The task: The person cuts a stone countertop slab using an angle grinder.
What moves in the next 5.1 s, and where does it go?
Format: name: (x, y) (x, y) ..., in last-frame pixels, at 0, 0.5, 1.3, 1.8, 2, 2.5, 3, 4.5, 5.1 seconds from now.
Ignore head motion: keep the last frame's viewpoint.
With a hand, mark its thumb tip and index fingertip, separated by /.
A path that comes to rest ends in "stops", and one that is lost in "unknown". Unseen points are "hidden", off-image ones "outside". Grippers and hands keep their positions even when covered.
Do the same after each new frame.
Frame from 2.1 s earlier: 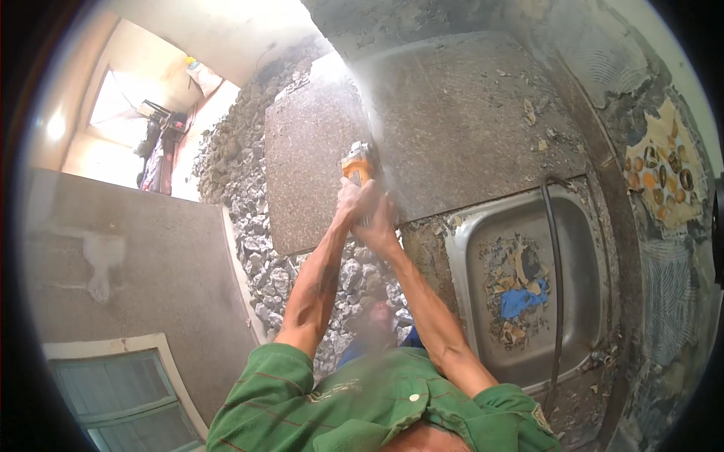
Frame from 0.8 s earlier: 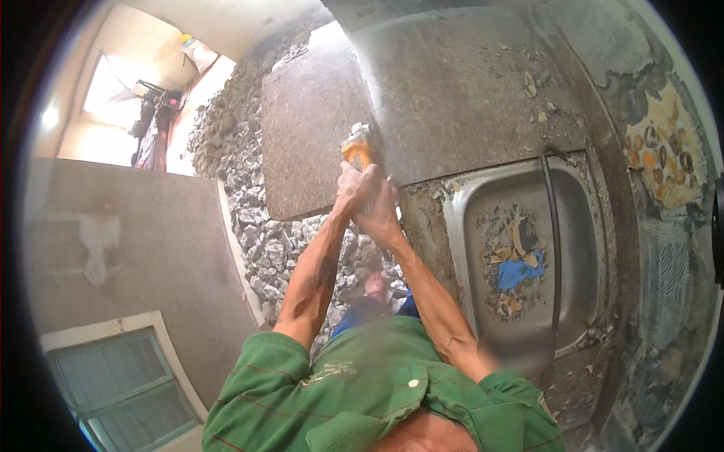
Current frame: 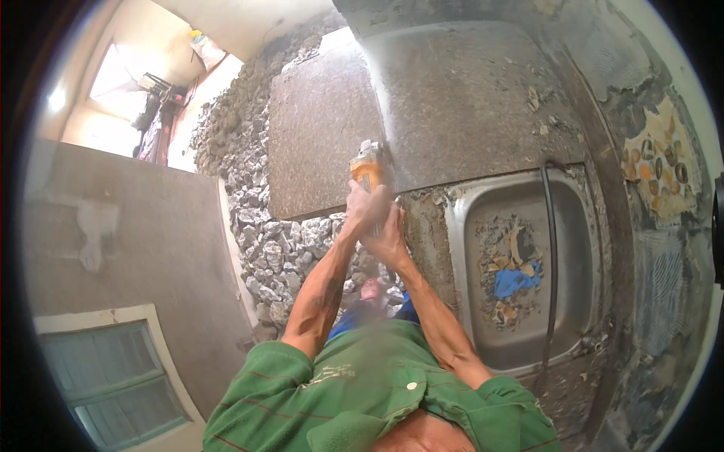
orange and black angle grinder: (366, 174) (367, 176) (359, 141) (362, 140) (362, 140) (362, 148) (362, 146) (364, 153) (365, 157)
left hand: (382, 186)/(355, 186) (383, 188)/(355, 188) (371, 149)/(357, 151) (373, 147)/(358, 153) (373, 147)/(358, 152) (375, 153)/(361, 159) (375, 153)/(360, 158) (381, 163)/(354, 164) (381, 167)/(355, 168)
right hand: (358, 227)/(387, 193) (361, 229)/(390, 197) (353, 195)/(382, 159) (353, 191)/(383, 158) (354, 192)/(383, 159) (355, 199)/(384, 166) (356, 199)/(385, 165) (359, 206)/(386, 171) (360, 210)/(386, 176)

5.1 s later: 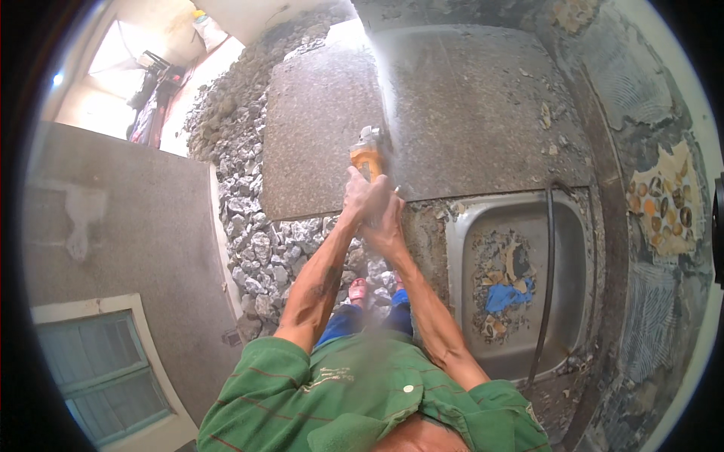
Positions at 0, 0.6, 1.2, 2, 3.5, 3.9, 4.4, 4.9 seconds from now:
right hand: (358, 218)/(388, 184) (358, 220)/(388, 186) (359, 209)/(387, 176) (359, 226)/(387, 194) (351, 203)/(383, 174) (350, 212)/(382, 182) (356, 222)/(384, 192) (355, 225)/(385, 193)

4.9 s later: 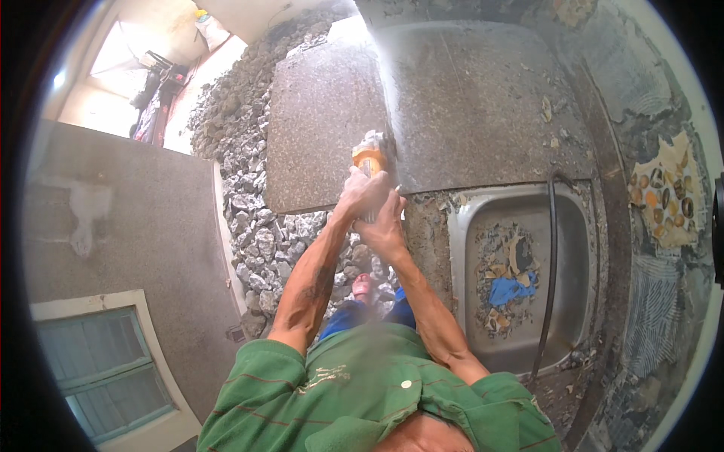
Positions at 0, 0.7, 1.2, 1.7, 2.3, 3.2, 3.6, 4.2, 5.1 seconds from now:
orange and black angle grinder: (369, 163) (370, 162) (370, 160) (365, 131) (368, 145) (370, 168) (372, 166) (372, 171) (372, 175)
left hand: (386, 177)/(358, 174) (386, 173)/(358, 175) (385, 170)/(358, 173) (378, 138)/(361, 139) (379, 154)/(362, 161) (383, 177)/(354, 180) (390, 180)/(358, 174) (388, 181)/(355, 180) (391, 185)/(356, 184)
right hand: (358, 216)/(388, 185) (356, 215)/(388, 185) (356, 211)/(389, 181) (350, 173)/(384, 151) (354, 191)/(384, 168) (358, 220)/(387, 193) (355, 218)/(389, 187) (355, 223)/(390, 194) (357, 227)/(390, 199)

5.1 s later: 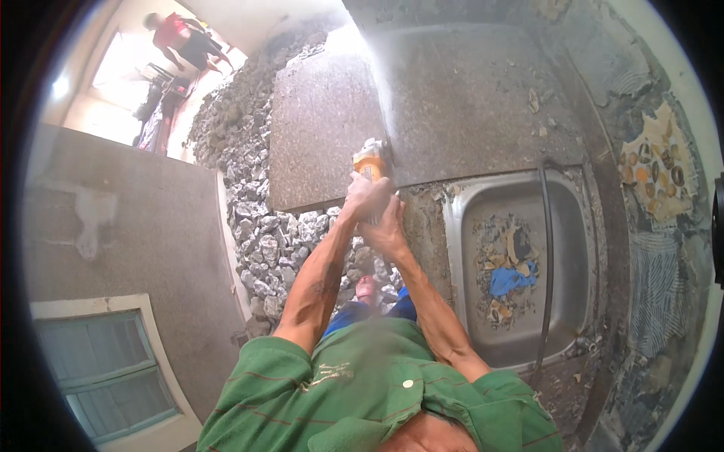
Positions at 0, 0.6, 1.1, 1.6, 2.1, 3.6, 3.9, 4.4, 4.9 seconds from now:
orange and black angle grinder: (369, 169) (369, 173) (368, 176) (369, 180) (370, 182) (372, 199) (371, 194) (371, 183) (373, 199)
left hand: (387, 178)/(354, 180) (386, 183)/(357, 184) (386, 186)/(357, 187) (386, 191)/(357, 192) (387, 193)/(357, 193) (389, 209)/(361, 210) (388, 203)/(361, 206) (389, 193)/(360, 194) (388, 209)/(361, 209)
right hand: (355, 218)/(387, 191) (361, 223)/(389, 195) (360, 225)/(387, 199) (360, 232)/(390, 202) (361, 234)/(391, 206) (364, 254)/(393, 225) (361, 249)/(391, 218) (358, 233)/(392, 202) (359, 254)/(393, 223)

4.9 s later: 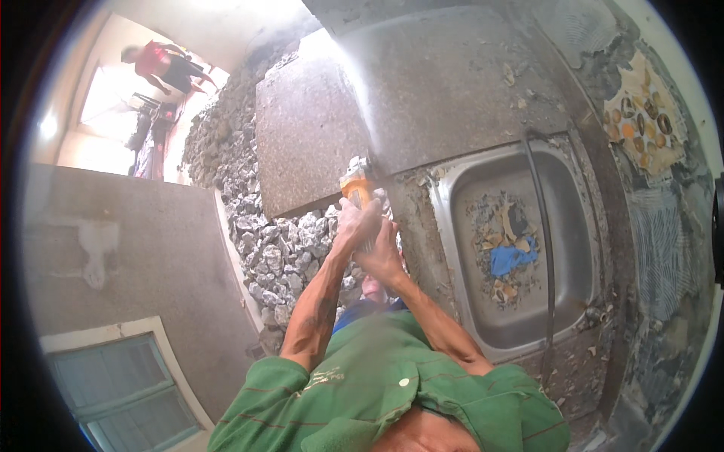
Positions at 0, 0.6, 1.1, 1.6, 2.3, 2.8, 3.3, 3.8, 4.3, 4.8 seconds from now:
orange and black angle grinder: (359, 192) (359, 195) (358, 192) (360, 195) (260, 218) (240, 315) (223, 350) (216, 367) (213, 363) (201, 349)
left hand: (375, 201)/(350, 204) (376, 204)/(351, 207) (374, 200)/(350, 205) (376, 205)/(351, 209) (273, 221)/(267, 210) (243, 313)/(248, 309) (219, 345)/(230, 341) (211, 357)/(217, 345) (212, 354)/(224, 351) (197, 344)/(207, 343)
right hand: (351, 248)/(382, 213) (353, 252)/(380, 217) (353, 246)/(379, 213) (355, 254)/(379, 218) (286, 277)/(293, 226) (352, 294)/(363, 278) (258, 378)/(237, 359) (245, 380)/(215, 363) (239, 381)/(213, 356) (273, 312)/(271, 291)

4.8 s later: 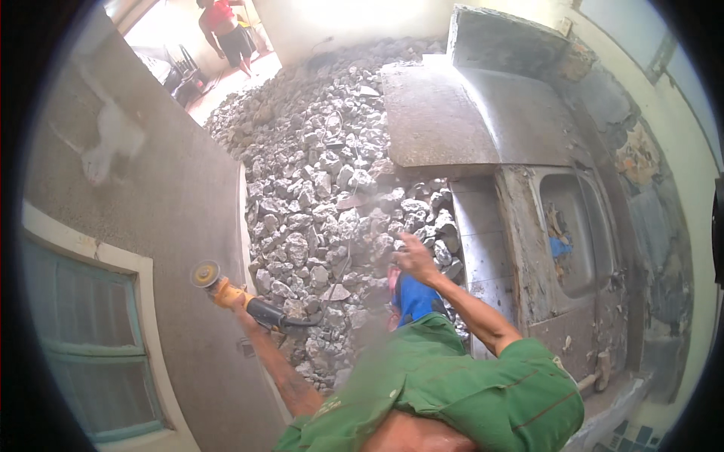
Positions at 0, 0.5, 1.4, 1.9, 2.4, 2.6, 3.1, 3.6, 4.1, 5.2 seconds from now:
orange and black angle grinder: (241, 301) (168, 200) (216, 107) (224, 164) (230, 151) (233, 145) (239, 133) (228, 84) (220, 104) hidden
left hand: (239, 291)/(253, 293) (176, 192)/(160, 190) (223, 111)/(213, 106) (228, 162)/(222, 163) (220, 170)/(215, 175) (224, 158)/(220, 162) (242, 133)/(239, 136) (231, 83)/(232, 83) (221, 104)/(224, 106) unknown
right hand: (392, 253)/(398, 230) (412, 168)/(434, 149) (400, 152)/(421, 137) (327, 169)/(328, 167) (330, 160)/(333, 159) (331, 156)/(334, 154) (351, 153)/(355, 157) (355, 149)/(357, 149) (304, 149)/(308, 147) (249, 57)/(252, 56)

